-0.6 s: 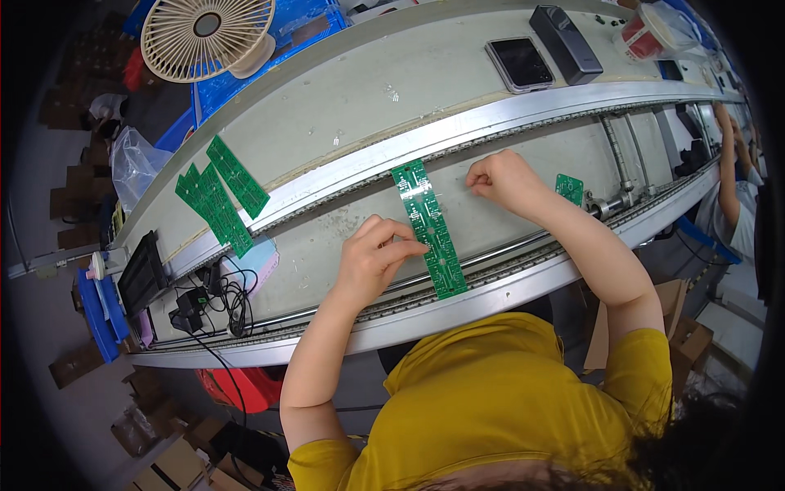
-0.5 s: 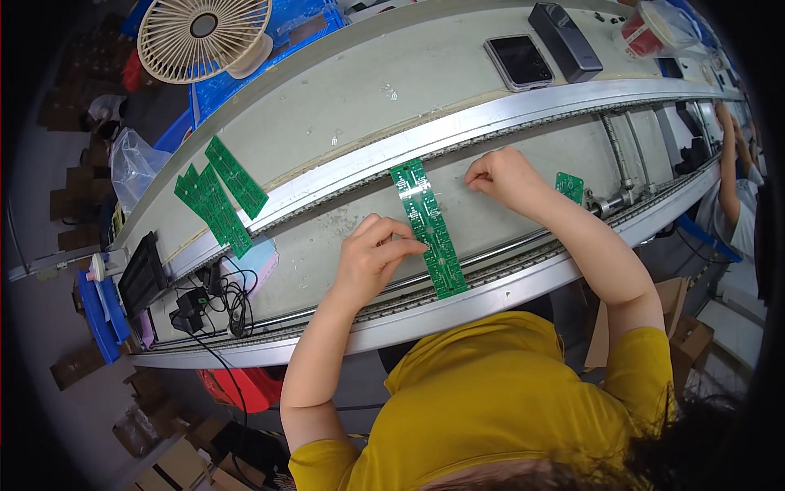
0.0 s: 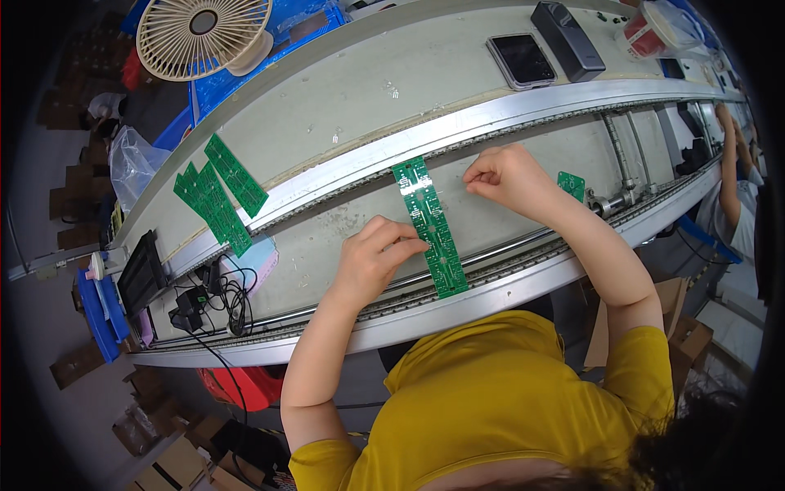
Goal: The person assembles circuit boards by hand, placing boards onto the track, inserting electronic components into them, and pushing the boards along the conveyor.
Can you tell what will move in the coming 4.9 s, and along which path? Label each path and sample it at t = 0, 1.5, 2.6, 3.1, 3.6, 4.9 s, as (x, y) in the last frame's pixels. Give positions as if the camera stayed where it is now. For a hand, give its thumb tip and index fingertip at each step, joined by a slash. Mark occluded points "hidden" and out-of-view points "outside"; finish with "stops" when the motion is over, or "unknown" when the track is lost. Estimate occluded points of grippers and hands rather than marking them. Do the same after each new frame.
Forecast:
small leaded electronic component: (465, 187) (456, 246) hidden hidden hidden hidden
small leaded electronic component: hidden hidden (358, 150) (427, 263) (441, 274) (439, 274)
small leaded electronic component: hidden hidden hidden (439, 100) (440, 85) (444, 145)
left hand: (413, 249)/(424, 245) (336, 134)/(328, 136) (351, 159)/(349, 150) (413, 267)/(419, 260) (424, 282)/(433, 276) (422, 283)/(435, 273)
right hand: (479, 187)/(470, 181) (471, 247)/(462, 246) (467, 232)/(459, 229) (448, 98)/(449, 96) (450, 89)/(446, 82) (460, 145)/(453, 137)

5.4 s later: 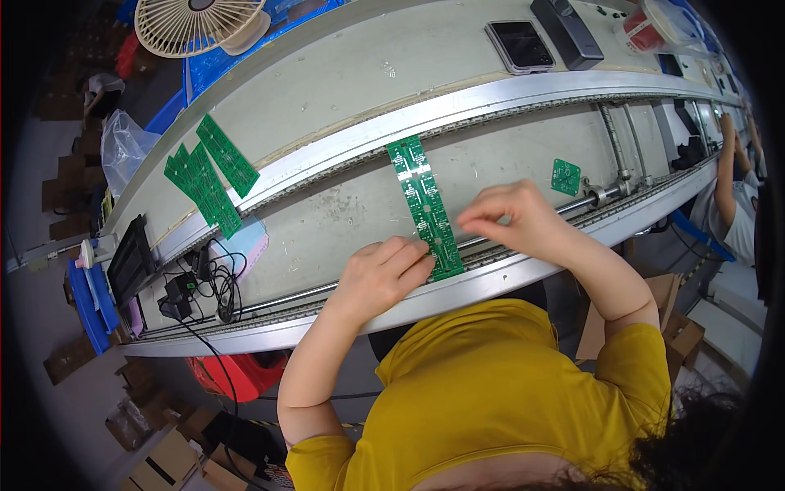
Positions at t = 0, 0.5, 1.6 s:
small leaded electronic component: (435, 255) (437, 242) (441, 240)
small leaded electronic component: (459, 226) (459, 258) (458, 255)
right hand: (475, 226)/(466, 220) (474, 259)/(468, 260) (475, 253)/(468, 255)

